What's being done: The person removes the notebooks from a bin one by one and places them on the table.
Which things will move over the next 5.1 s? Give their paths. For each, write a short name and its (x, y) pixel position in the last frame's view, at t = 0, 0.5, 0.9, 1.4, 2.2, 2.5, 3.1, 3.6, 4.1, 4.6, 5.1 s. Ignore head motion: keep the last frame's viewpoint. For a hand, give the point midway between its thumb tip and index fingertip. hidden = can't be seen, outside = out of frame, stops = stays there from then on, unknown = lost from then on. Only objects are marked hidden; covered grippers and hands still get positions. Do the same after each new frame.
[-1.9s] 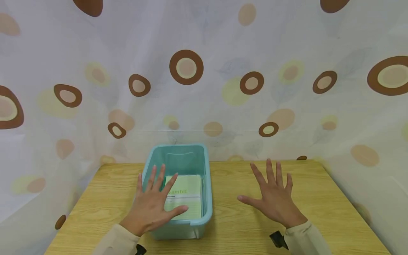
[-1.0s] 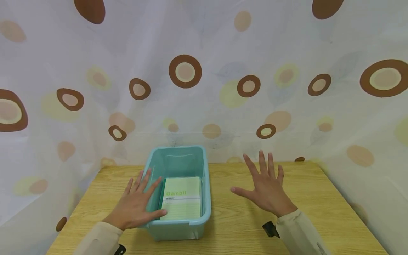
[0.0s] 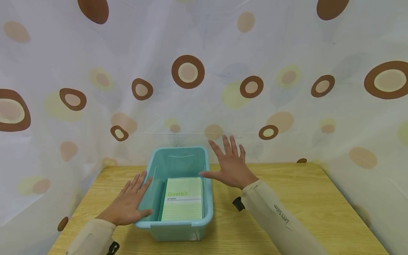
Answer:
right hand: (211, 155) (192, 153) (179, 156) (170, 164) (170, 176) (169, 181) (169, 183) (169, 185) (169, 181) (168, 177) (167, 177)

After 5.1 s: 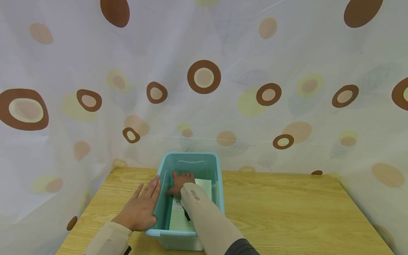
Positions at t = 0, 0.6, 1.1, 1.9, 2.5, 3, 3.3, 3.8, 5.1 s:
light green notebook: (190, 203) (190, 199) (192, 193) (211, 169) (254, 172) (258, 182) (254, 189) (248, 195) (245, 199)
right hand: (176, 182) (177, 172) (178, 159) (197, 129) (238, 137) (242, 151) (237, 160) (231, 168) (227, 173)

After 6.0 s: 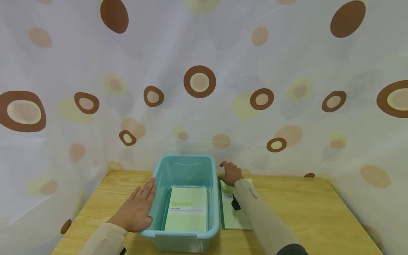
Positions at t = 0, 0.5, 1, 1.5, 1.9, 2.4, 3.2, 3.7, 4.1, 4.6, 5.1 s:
right hand: (223, 169) (223, 154) (200, 151) (184, 159) (176, 168) (172, 175) (176, 193) (177, 195) (176, 191) (175, 187) (175, 185)

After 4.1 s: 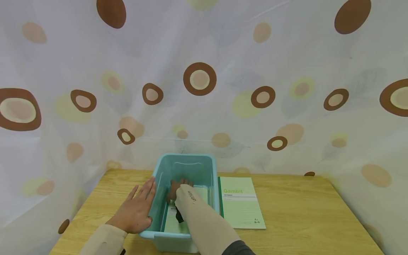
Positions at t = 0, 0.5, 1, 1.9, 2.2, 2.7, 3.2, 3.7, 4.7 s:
light green notebook: (186, 209) (186, 208) (186, 207) (186, 206) (185, 206) (186, 204) (185, 202) (187, 194) (217, 163)
right hand: (176, 190) (175, 186) (174, 184) (172, 183) (173, 182) (174, 179) (172, 172) (176, 159) (208, 126)

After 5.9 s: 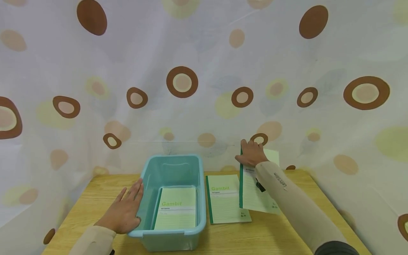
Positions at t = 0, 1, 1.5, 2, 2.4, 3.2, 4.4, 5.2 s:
light green notebook: (260, 180) (273, 197) (274, 199) (269, 201) stops
right hand: (243, 152) (252, 170) (251, 174) (248, 174) (239, 171) (197, 162) (168, 169) (166, 186)

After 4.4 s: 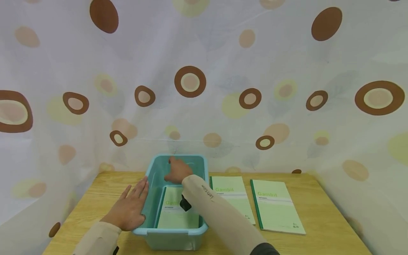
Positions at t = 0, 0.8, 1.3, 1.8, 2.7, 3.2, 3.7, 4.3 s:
right hand: (173, 168) (170, 185) (172, 195) (170, 190) (165, 184) (166, 186) (166, 183) (166, 170)

